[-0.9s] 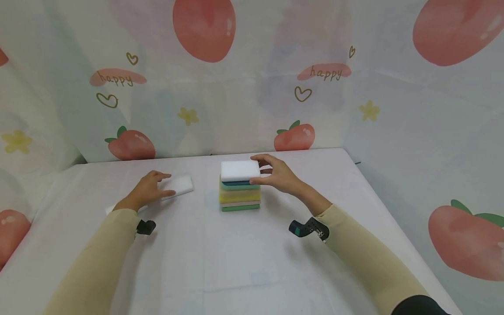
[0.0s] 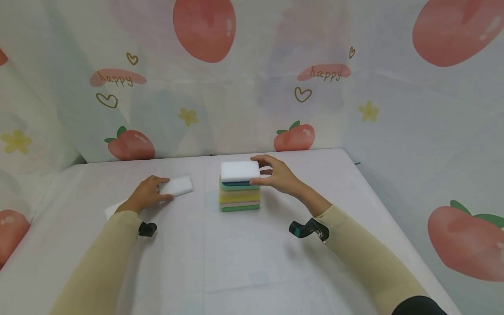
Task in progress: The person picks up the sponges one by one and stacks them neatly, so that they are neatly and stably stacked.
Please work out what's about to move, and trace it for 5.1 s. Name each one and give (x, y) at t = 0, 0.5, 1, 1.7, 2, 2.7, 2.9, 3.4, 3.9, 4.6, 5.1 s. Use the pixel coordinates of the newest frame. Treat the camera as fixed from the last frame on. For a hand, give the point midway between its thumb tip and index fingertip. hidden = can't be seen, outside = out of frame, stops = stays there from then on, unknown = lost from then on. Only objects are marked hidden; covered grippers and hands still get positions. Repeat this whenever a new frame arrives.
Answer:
white sponge: (176, 186) (176, 186) (176, 186) (180, 182) (181, 180) (187, 174) (191, 170) (197, 162) (202, 157) (211, 157) (219, 158)
left hand: (181, 189) (181, 189) (182, 188) (185, 183) (187, 181) (193, 176) (196, 173) (203, 165) (207, 160) (217, 159) (225, 161)

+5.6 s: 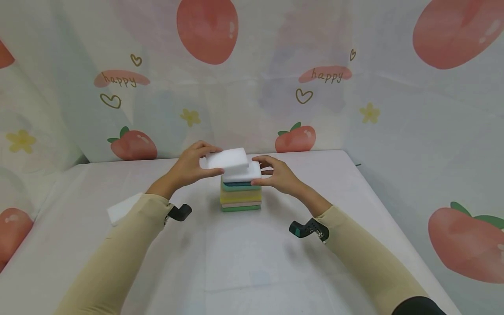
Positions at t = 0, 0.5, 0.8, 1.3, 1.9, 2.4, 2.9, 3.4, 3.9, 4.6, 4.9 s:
white sponge: (227, 160) (233, 162) (237, 163) (240, 165) stops
left hand: (233, 162) (239, 163) (243, 165) (246, 166) (246, 167) (247, 168) (247, 167) (247, 167) (245, 166) (237, 166) (226, 166)

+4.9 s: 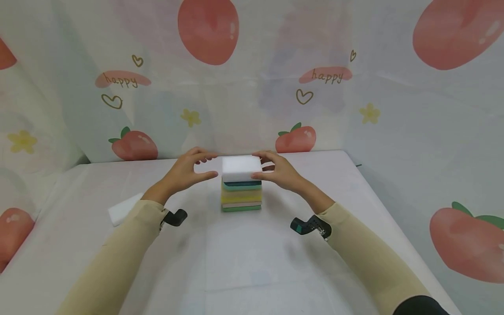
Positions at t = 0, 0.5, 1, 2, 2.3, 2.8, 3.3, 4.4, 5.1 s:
white sponge: (126, 209) (126, 209) (126, 209) (130, 207) (129, 207) (129, 207) (129, 207) (133, 202) (143, 192)
left hand: (227, 166) (196, 172) (159, 182) (136, 209) (134, 212) (133, 213) (133, 213) (137, 206) (147, 195)

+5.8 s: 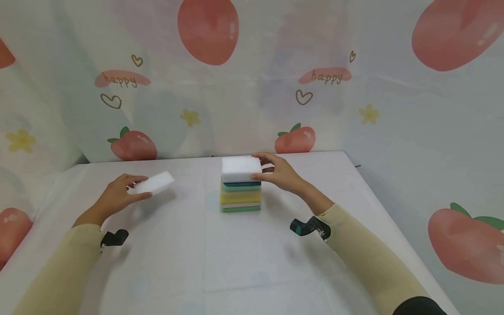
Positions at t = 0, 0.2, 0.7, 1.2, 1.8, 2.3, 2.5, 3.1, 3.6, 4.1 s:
white sponge: (154, 185) (158, 183) (167, 176) (174, 171) (179, 164) (185, 160) (189, 157) (199, 154) (210, 154) (220, 156)
left hand: (160, 187) (164, 185) (172, 179) (177, 174) (183, 168) (188, 163) (192, 162) (202, 158) (213, 157) (224, 157)

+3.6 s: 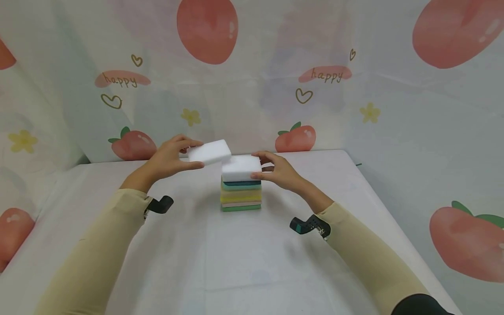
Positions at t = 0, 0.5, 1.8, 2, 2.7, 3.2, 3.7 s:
white sponge: (209, 153) (220, 155) (241, 159) stops
left hand: (213, 156) (223, 156) (245, 159) (245, 159) (244, 161) (245, 160) (239, 160)

